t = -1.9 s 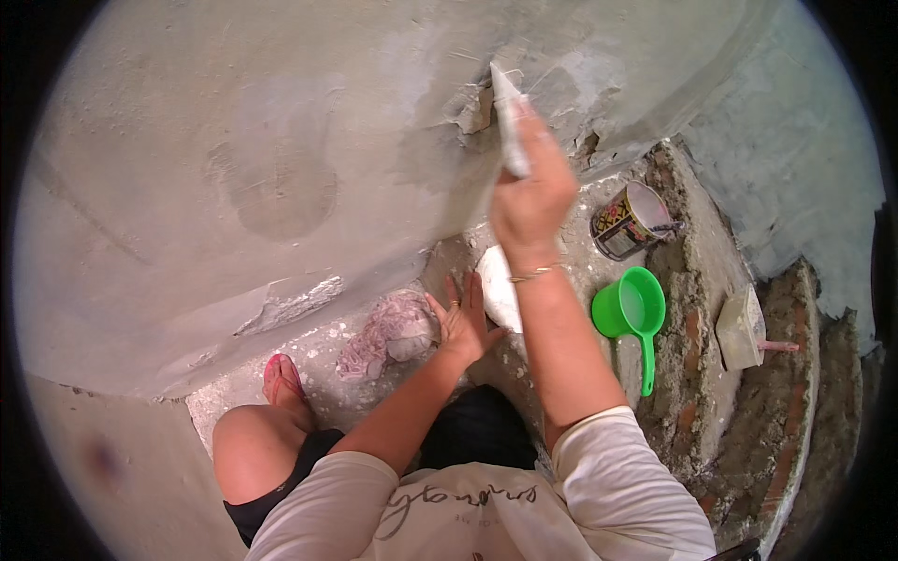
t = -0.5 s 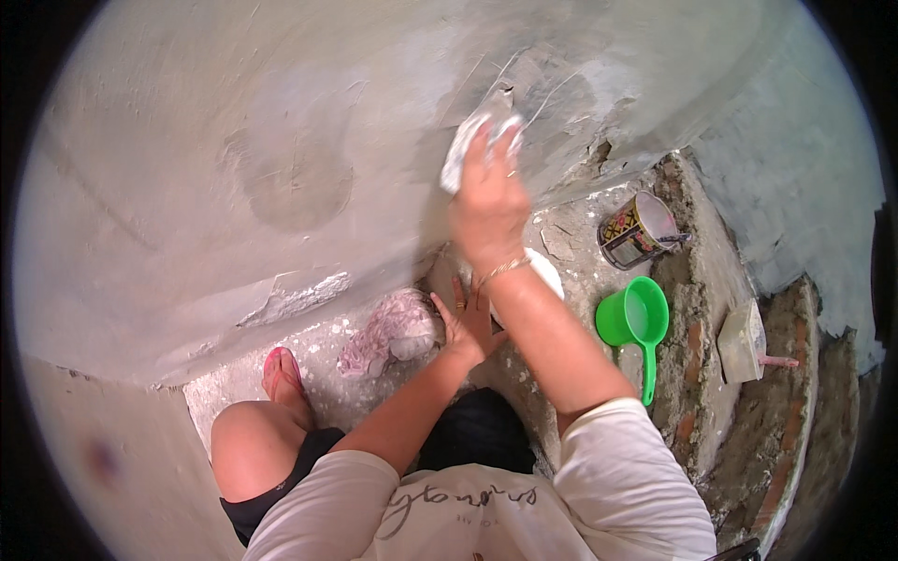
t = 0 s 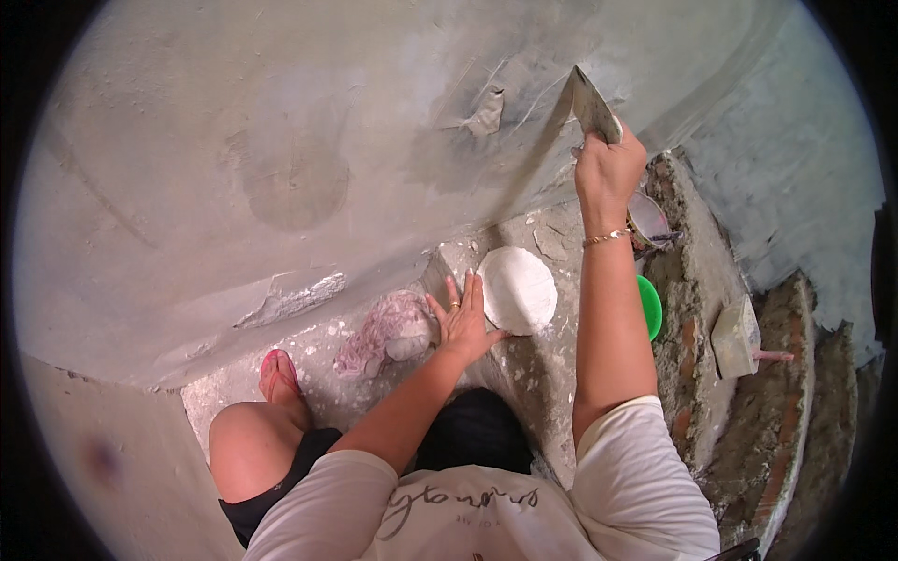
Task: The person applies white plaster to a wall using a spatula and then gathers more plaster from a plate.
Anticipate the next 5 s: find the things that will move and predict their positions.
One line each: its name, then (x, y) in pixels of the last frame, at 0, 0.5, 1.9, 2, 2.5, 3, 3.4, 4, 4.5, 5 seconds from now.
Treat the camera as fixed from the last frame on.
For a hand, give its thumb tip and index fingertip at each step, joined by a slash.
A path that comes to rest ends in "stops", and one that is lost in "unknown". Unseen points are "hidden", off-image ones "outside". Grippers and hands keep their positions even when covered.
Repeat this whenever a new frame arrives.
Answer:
flat plaster-covered metal spatula: (593, 107) (567, 83) (440, 216) (464, 230) (540, 301) (519, 362) (517, 362) (513, 357) (459, 307) (524, 123)
right hand: (582, 136)/(591, 106) (552, 105)/(571, 52) (472, 241)/(451, 206) (487, 247)/(474, 219) (528, 317)/(531, 291) (524, 369)/(519, 352) (520, 368)/(517, 354) (519, 363)/(515, 347) (463, 318)/(458, 300) (497, 143)/(537, 101)

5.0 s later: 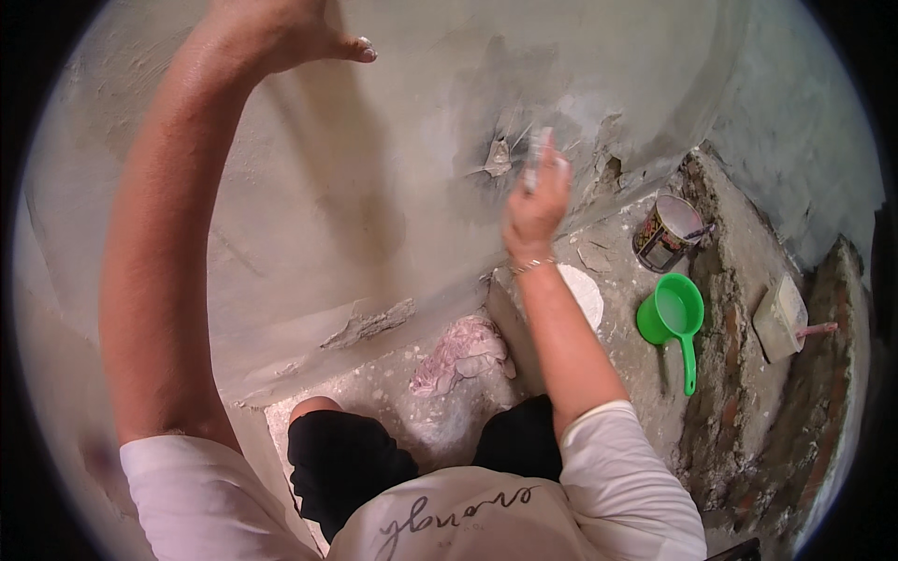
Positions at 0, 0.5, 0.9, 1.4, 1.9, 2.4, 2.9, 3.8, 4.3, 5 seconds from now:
flat plaster-covered metal spatula: (536, 157) (565, 177) (500, 175) (537, 165) (516, 216) (514, 174) (515, 178) (550, 180) (555, 202) (543, 207)
left hand: (342, 43)/outside (356, 29)/outside (359, 24)/outside unknown
right hand: (520, 177)/(541, 137) (556, 188)/(564, 171) (492, 188)/(500, 187) (520, 181)/(540, 146) (518, 240)/(520, 217) (497, 179)/(496, 202) (506, 186)/(500, 188) (535, 203)/(552, 163) (536, 213)/(543, 201) (536, 216)/(533, 227)

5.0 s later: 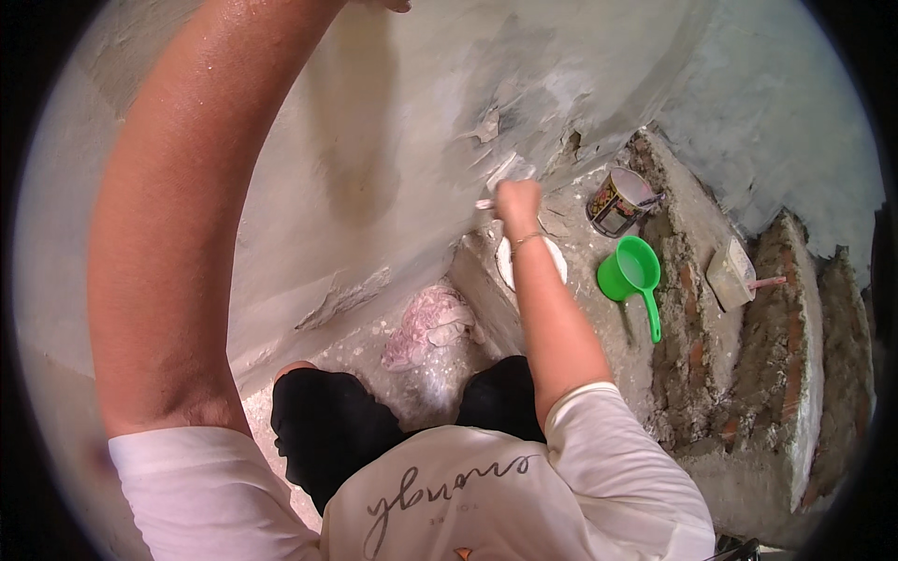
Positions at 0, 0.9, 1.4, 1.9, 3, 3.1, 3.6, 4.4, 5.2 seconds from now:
flat plaster-covered metal spatula: (509, 174) (476, 146) (504, 117) (559, 125) (544, 97) (526, 107) (514, 192) (478, 181) (514, 173)
right hand: (503, 182)/(500, 193) (456, 151)/(451, 151) (497, 140)/(516, 108) (548, 151)/(553, 143) (548, 135)/(547, 88) (534, 140)/(527, 96) (503, 199)/(501, 204) (483, 210)/(481, 170) (513, 171)/(512, 171)

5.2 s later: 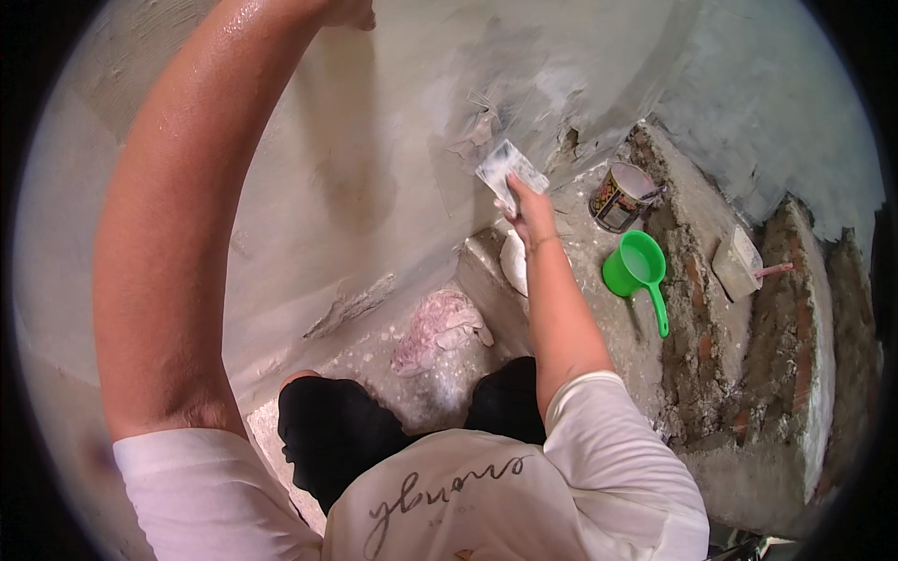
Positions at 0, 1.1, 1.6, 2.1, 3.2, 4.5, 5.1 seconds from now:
flat plaster-covered metal spatula: (511, 174) (512, 89) (499, 208) (477, 163) (527, 143) (533, 66) (495, 278)
right hand: (509, 172)/(509, 172) (519, 120)/(518, 89) (501, 221)/(501, 201) (491, 194)/(481, 157) (517, 154)/(511, 145) (527, 90)/(527, 64) (495, 283)/(490, 277)

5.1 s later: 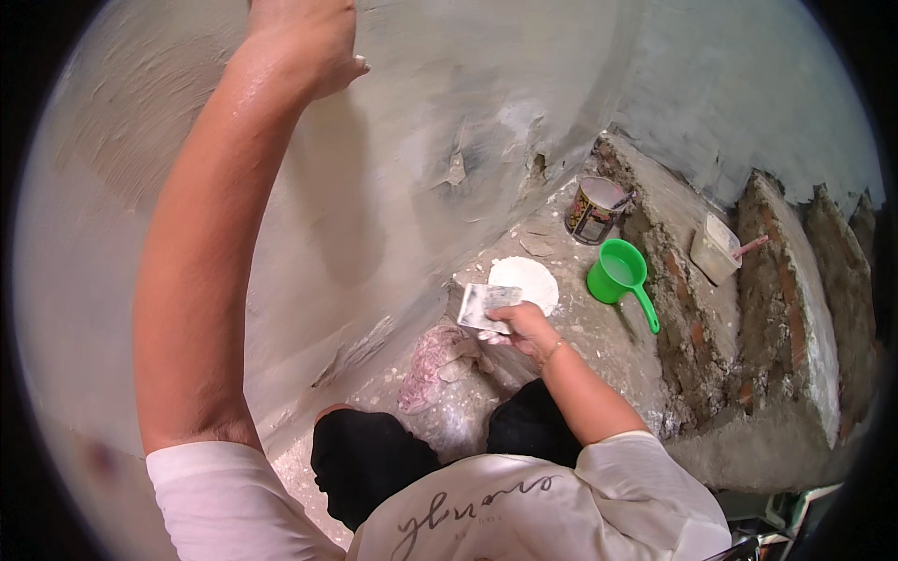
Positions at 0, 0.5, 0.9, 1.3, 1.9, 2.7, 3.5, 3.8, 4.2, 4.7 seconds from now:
flat plaster-covered metal spatula: (488, 307) (529, 87) (422, 264) (505, 176) (502, 191) (484, 185) (405, 194) (503, 181) (430, 219) (539, 140)
right hand: (489, 312)/(484, 307) (524, 107)/(524, 89) (440, 276)/(432, 250) (490, 188)/(495, 178) (487, 207)/(487, 195) (471, 205)/(470, 201) (410, 223)/(424, 190) (482, 199)/(487, 184) (431, 232)/(430, 227) (528, 151)/(528, 150)

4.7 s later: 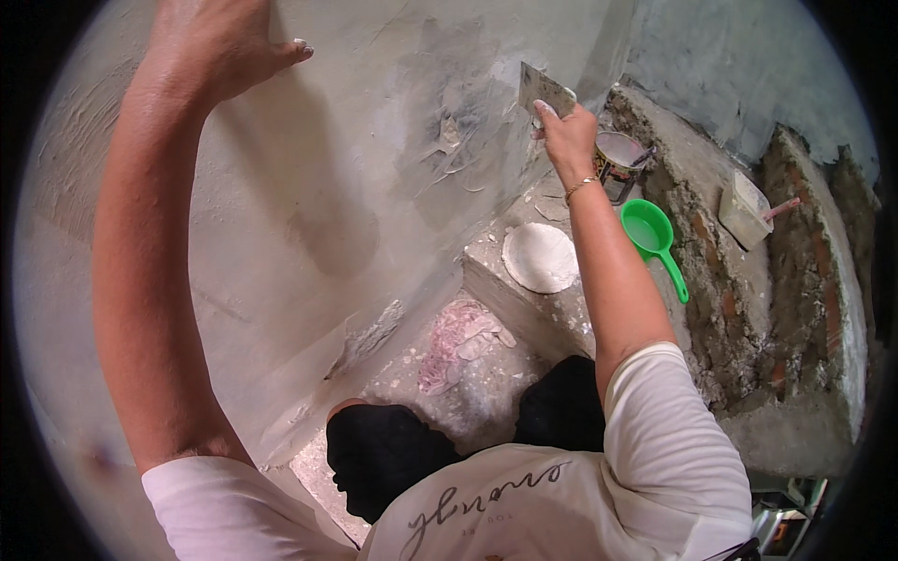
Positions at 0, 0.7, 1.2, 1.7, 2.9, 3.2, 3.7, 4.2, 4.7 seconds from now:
flat plaster-covered metal spatula: (544, 93) (501, 193) (528, 66) (458, 226) (449, 207) (470, 191) (437, 150) (576, 249) (640, 331)
right hand: (532, 106)/(533, 105) (491, 194)/(489, 201) (503, 83)/(505, 87) (492, 233)/(473, 204) (482, 218)/(466, 183) (454, 210)/(449, 212) (457, 185)/(443, 142) (566, 269)/(567, 269) (640, 359)/(648, 325)

